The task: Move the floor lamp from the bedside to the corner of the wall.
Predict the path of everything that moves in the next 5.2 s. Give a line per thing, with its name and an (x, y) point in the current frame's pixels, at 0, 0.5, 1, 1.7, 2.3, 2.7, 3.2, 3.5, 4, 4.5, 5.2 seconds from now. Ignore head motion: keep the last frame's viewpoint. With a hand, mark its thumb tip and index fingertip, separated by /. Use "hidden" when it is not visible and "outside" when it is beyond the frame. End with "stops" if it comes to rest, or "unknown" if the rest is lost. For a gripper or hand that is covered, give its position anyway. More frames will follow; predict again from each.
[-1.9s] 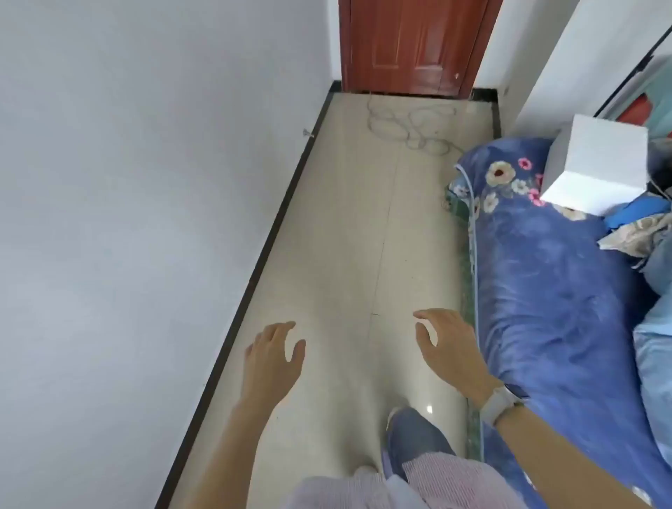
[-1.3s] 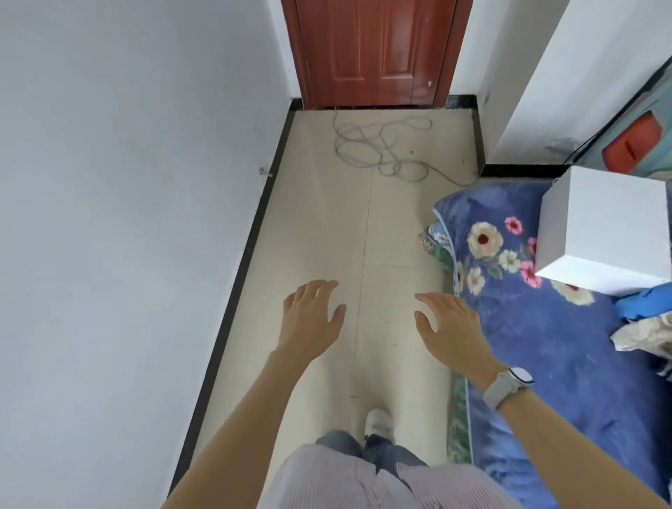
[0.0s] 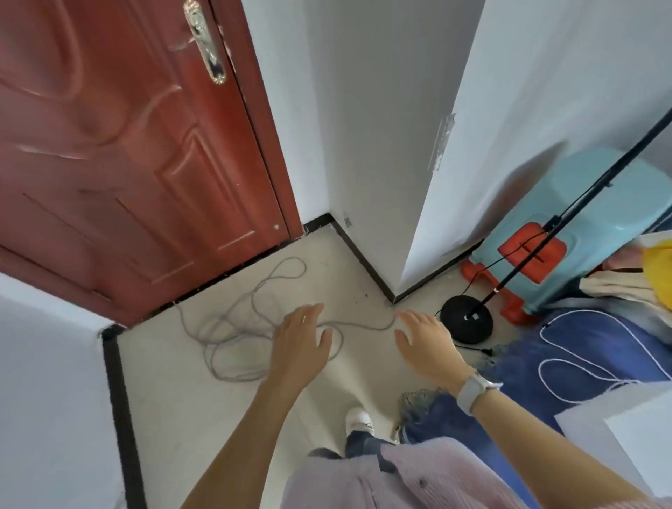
black floor lamp with white shade: (598, 187) (598, 187) (598, 187) (598, 187) (607, 173) (598, 179) (583, 190) (580, 191) (637, 150) outside hidden
black lamp power cord with switch and plug: (530, 239) (530, 239) (530, 239) (530, 239) (530, 239) (501, 268) (495, 273) (496, 274) (560, 244) (633, 311) outside
left hand: (326, 332)/(319, 306) (400, 238)/(408, 225) (513, 200)/(526, 191) (608, 175)/(616, 174) (615, 175)/(631, 168) (609, 184)/(625, 179) (598, 193)/(607, 193) (592, 195)/(596, 199) (645, 149)/(652, 146) outside unknown
right hand: (397, 332)/(396, 311) (452, 268)/(461, 257) (539, 253)/(559, 249) (586, 214)/(593, 209) (579, 209)/(586, 202) (564, 214)/(564, 209) (555, 223)/(554, 222) (554, 224)/(552, 222) (580, 199)/(573, 205) (629, 235)/(610, 229) unknown

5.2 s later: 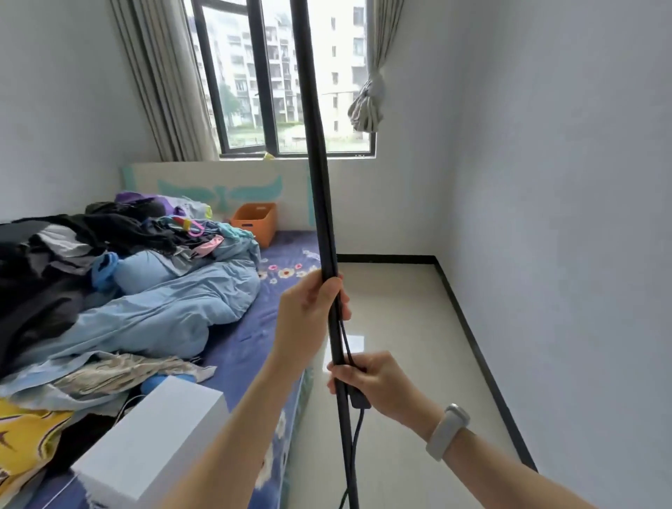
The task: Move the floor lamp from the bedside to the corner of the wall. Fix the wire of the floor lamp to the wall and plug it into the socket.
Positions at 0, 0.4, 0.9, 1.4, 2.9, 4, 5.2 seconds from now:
black floor lamp with white shade: (330, 268) (408, 209) (413, 158) (417, 147) (411, 148) (423, 167) (427, 155)
black lamp power cord with switch and plug: (360, 404) (429, 293) (419, 207) (423, 179) (409, 178) (419, 197) (419, 183)
left hand: (336, 278)/(347, 284) (410, 215)/(421, 214) (415, 163)/(420, 162) (418, 150)/(423, 148) (411, 146)/(413, 143) (421, 165)/(422, 163) (427, 158)/(428, 155)
right hand: (335, 365)/(335, 379) (402, 280)/(398, 288) (407, 209)/(404, 212) (411, 183)/(411, 187) (404, 186)/(404, 188) (416, 200)/(415, 202) (424, 176)/(423, 177)

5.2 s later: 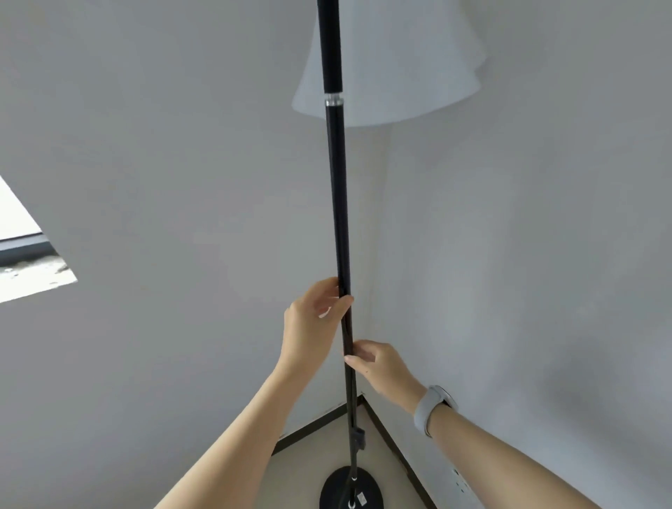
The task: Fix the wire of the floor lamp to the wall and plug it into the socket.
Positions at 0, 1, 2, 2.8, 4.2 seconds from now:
black floor lamp with white shade: (343, 273) (346, 254) (384, 301) (386, 286) (366, 364)
black lamp power cord with switch and plug: (359, 438) (359, 438) outside (507, 482) outside
left hand: (350, 295)/(353, 282) (354, 279)/(356, 280) (402, 343)/(409, 343) (397, 311)/(402, 306) outside
right hand: (345, 353)/(339, 353) (330, 334)/(337, 340) (462, 394)/(444, 400) (486, 387)/(475, 395) outside

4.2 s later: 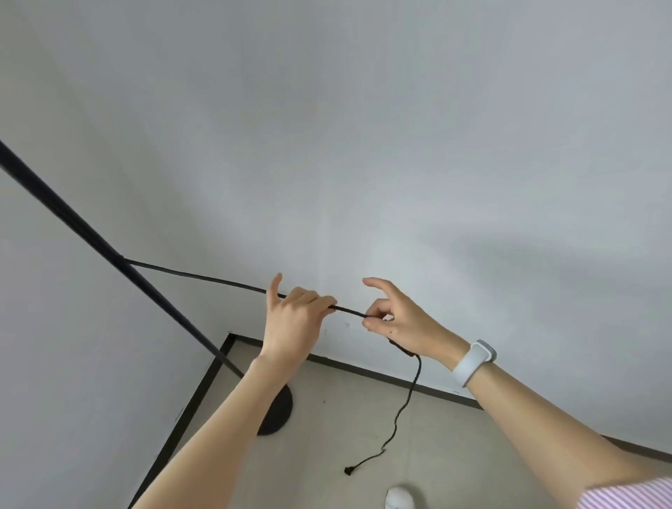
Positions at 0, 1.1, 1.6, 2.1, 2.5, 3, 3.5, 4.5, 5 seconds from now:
black lamp power cord with switch and plug: (394, 341) (392, 318) (324, 306) (296, 313) (284, 298) (282, 293) (292, 297) (321, 305) (324, 302)
left hand: (324, 312)/(328, 307) (342, 331)/(360, 321) (290, 311)/(297, 292) (277, 313)/(280, 310) (262, 301)/(270, 298) (268, 290)/(268, 293) (285, 301)/(286, 296) (318, 302)/(316, 297) (317, 299)/(317, 299)
right hand: (362, 320)/(359, 281) (432, 322)/(426, 328) (360, 310)/(355, 317) (318, 317)/(314, 316) (304, 302)/(302, 302) (299, 294)/(299, 296) (313, 321)/(311, 321) (335, 307)/(334, 310) (337, 302)/(335, 304)

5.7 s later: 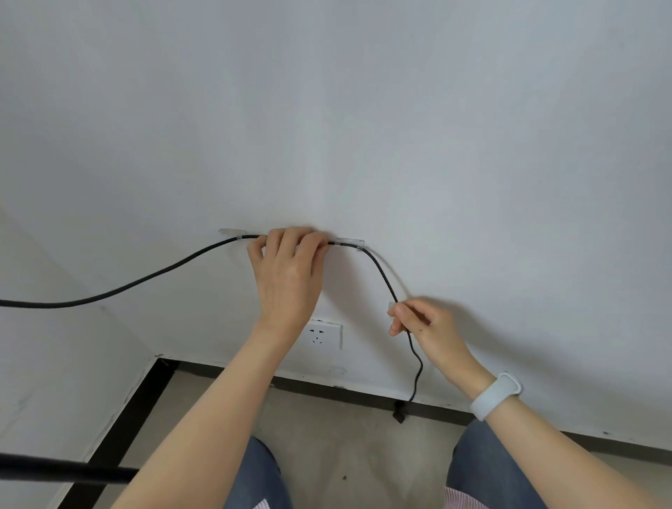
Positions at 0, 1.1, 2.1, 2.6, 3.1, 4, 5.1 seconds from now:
black lamp power cord with switch and plug: (357, 247) (379, 247) (399, 320) (408, 323) (411, 321) (409, 324) (409, 330)
left hand: (319, 238)/(320, 238) (392, 297)/(375, 304) (314, 416)/(317, 428) (321, 404)/(322, 405) (299, 389)/(299, 394) (310, 370)/(308, 373) (317, 369)/(303, 363)
right hand: (395, 306)/(386, 316) (392, 333)/(384, 347) (386, 336)/(378, 341) (357, 400)/(346, 400) (364, 388)/(354, 375) (366, 400)/(345, 380) (403, 407)/(406, 409)

